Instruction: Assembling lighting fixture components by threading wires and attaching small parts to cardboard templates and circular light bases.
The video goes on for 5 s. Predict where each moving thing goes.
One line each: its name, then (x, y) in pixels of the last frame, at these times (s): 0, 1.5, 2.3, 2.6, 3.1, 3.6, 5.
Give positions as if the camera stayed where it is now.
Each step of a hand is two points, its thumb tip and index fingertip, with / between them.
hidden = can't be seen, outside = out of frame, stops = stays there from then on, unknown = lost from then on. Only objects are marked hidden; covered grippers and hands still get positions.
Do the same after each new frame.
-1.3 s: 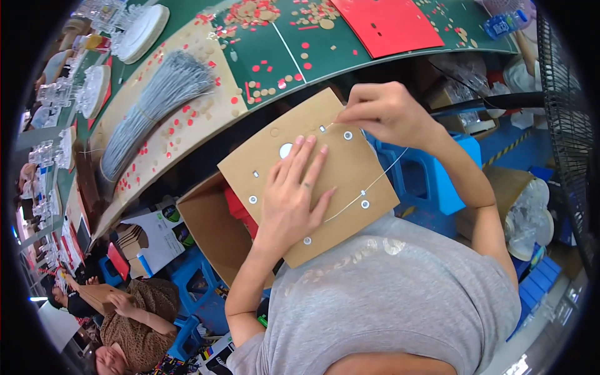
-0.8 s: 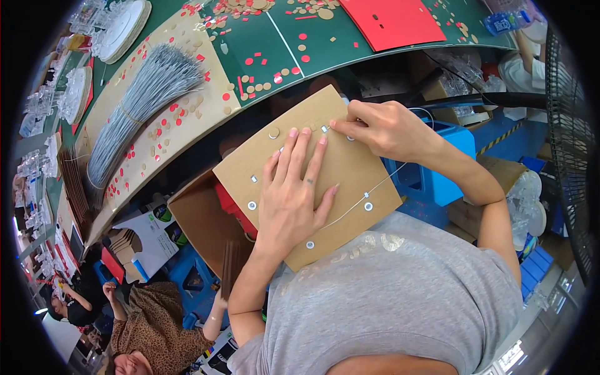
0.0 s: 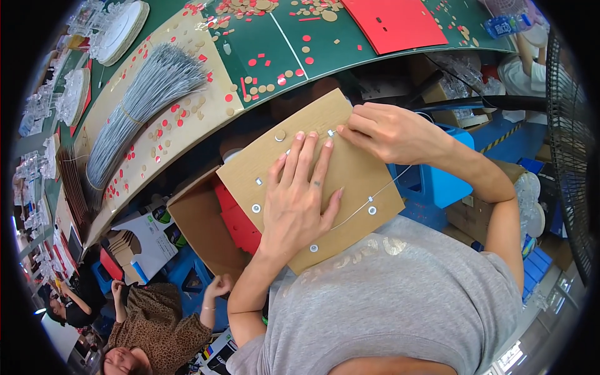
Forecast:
thin silver wire: (410, 167) (412, 169) (410, 160) (409, 164) (411, 156) (402, 166) (369, 130)
right hand: (365, 139)/(345, 123) (366, 146)/(347, 129) (366, 137)/(345, 124) (368, 133)/(346, 122) (358, 136)/(344, 127) (357, 142)/(341, 130) (316, 174)/(281, 172)

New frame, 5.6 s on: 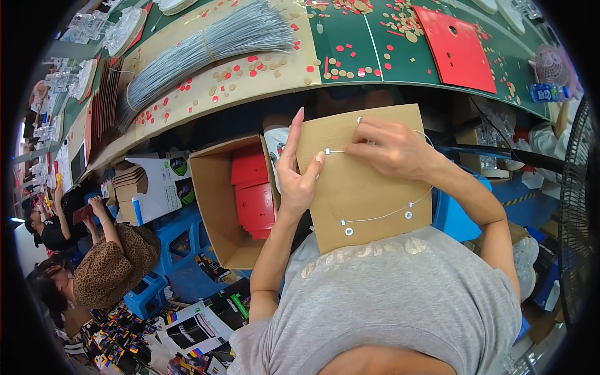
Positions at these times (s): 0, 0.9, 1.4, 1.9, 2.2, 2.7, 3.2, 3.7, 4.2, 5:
brown and red cardboard template: (364, 178) (366, 172) (368, 166) (369, 168) (365, 164) (372, 169) (352, 176) (360, 186) (357, 182) (355, 180)
thin silver wire: (429, 140) (419, 147) (415, 141) (410, 143) (409, 140) (384, 206) (365, 220) (379, 230) (378, 228) (376, 225)
round white light base with clear ornament: (364, 178) (366, 172) (368, 166) (369, 168) (365, 164) (372, 169) (352, 176) (360, 186) (357, 182) (355, 180)
left hand: (320, 156)/(299, 110) (317, 155)/(305, 116) (310, 140)/(314, 143) (313, 133)/(316, 139) (321, 149)/(318, 160) (333, 196)/(335, 187) (317, 146)/(313, 140) (338, 156)/(338, 151) (332, 156)/(343, 148) (335, 161)/(335, 148)
right hand: (363, 155)/(348, 145) (352, 158)/(344, 146) (409, 178)/(423, 155) (412, 183)/(415, 164) (416, 180)/(412, 161) (351, 167)/(327, 132) (365, 143)/(368, 114) (366, 147)/(361, 142) (367, 150)/(359, 144) (355, 142)/(356, 136)

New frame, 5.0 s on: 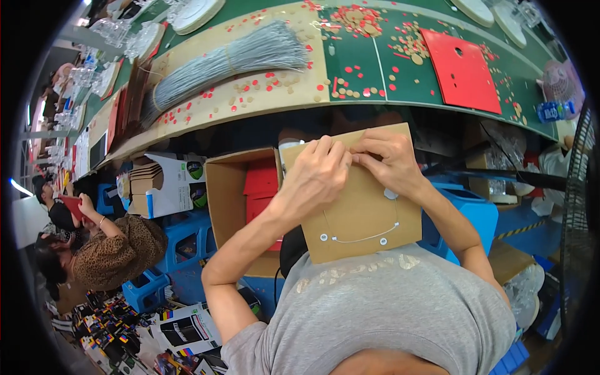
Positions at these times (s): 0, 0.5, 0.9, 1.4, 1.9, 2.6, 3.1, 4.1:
brown and red cardboard template: (354, 193) (360, 195) (355, 186) (361, 184) (358, 196) (364, 175) outside hidden
thin silver wire: (371, 237) (377, 235) (374, 229) (378, 228) (377, 234) (379, 214) outside hidden
round white light base with clear ornament: (354, 193) (360, 195) (355, 186) (361, 184) (358, 196) (364, 175) outside hidden
left hand: (336, 174)/(337, 161) (357, 174)/(350, 167) (336, 170)/(340, 153) (335, 169)/(351, 150) (336, 180)/(351, 160) (290, 140)/(285, 117) (241, 105)/(228, 105) (251, 127)/(241, 131)
right hand: (356, 158)/(357, 152) (355, 153)/(349, 151) (353, 157)/(356, 149) (358, 157)/(364, 149) (357, 151)/(364, 128) (396, 163)/(388, 150) outside (91, 42)/(99, 21)

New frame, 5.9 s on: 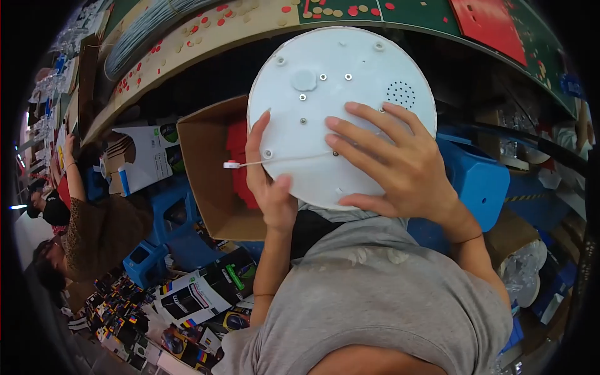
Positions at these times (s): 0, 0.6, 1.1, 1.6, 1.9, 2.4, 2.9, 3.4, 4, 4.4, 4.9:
round white light base with speaker holes: (341, 117) (337, 105) (341, 97) (343, 95) (349, 90) (326, 94) hidden hidden hidden hidden hidden
brown and red cardboard template: (489, 23) (489, 23) (489, 23) (473, 11) (476, 11) (436, 44) (333, 100) (335, 105) stops
left hand: (284, 165)/(274, 119) (314, 235)/(324, 197) (289, 165)/(283, 168) (281, 154)/(291, 186) (286, 148)/(294, 182) (277, 147)/(315, 167) (285, 169)/(295, 163) (294, 165)/(304, 172) (291, 167)/(302, 166) (280, 159)/(297, 167) (273, 153)/(296, 165)
right hand: (351, 189)/(344, 133) (349, 191)/(348, 150) (314, 181)/(322, 148) (448, 14)/(478, 17) (462, 19)/(472, 27) (554, 117)/(542, 94) (433, 118)/(433, 83) (432, 122)/(435, 81) (418, 131)/(429, 82) (410, 134)/(429, 80) (411, 137)/(433, 87)

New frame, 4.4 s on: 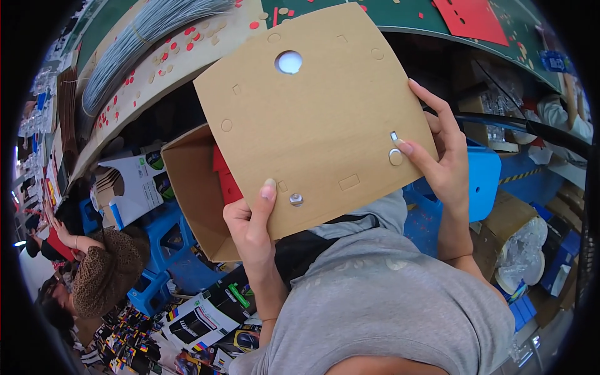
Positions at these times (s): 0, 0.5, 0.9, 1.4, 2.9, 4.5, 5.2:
brown and red cardboard template: (317, 120) (315, 121) (320, 120) (309, 119) (315, 130) (321, 141) (331, 137)
left hand: (265, 184)/(284, 189) (257, 180)/(283, 187) (260, 173)/(286, 177) (261, 173)/(284, 184) (255, 125)/(233, 88) (326, 169)/(318, 102) (318, 170)/(335, 118)
right hand: (396, 141)/(411, 81) (397, 144)/(416, 88) (335, 211)/(319, 179) (418, 108)/(414, 73) (380, 125)/(347, 105) outside (561, 241)/(564, 234)

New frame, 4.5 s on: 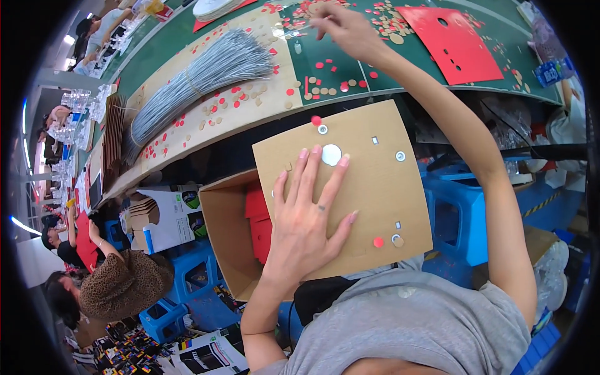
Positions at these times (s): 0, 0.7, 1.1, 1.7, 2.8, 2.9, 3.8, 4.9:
brown and red cardboard template: (343, 190) (347, 185) (358, 188) (348, 174) (344, 165) (344, 165) (342, 166) (348, 154)
thin silver wire: hidden (515, 165) (518, 165) (524, 164) (498, 148) (506, 153) (497, 145) (384, 192)
left hand: (348, 214)/(341, 160) (342, 216)/(354, 173) (367, 252)/(374, 182) (361, 249)/(383, 211) (363, 248)/(382, 206) (362, 247)/(380, 205) (364, 248)/(375, 206) (336, 218)/(327, 212)
right hand: (311, 25)/(316, 27) (573, 252)/(575, 244) (542, 256)/(548, 246) (422, 209)/(406, 194) (429, 209)/(410, 186) (427, 208)/(408, 185) (430, 214)/(406, 190) (405, 229)/(405, 158)

